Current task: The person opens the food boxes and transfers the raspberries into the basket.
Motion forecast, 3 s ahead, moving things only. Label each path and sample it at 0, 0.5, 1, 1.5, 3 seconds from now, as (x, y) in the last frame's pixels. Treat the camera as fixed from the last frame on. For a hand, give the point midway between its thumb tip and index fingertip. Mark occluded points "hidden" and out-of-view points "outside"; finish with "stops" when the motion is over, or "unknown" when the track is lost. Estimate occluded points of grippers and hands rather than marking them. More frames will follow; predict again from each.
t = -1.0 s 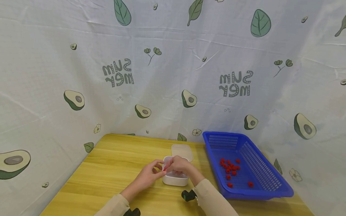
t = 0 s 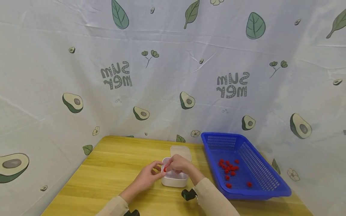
red raspberry: (165, 170) (173, 164) (185, 156) (199, 152) (226, 157)
right hand: (172, 172) (179, 166) (192, 159) (206, 154) (234, 160)

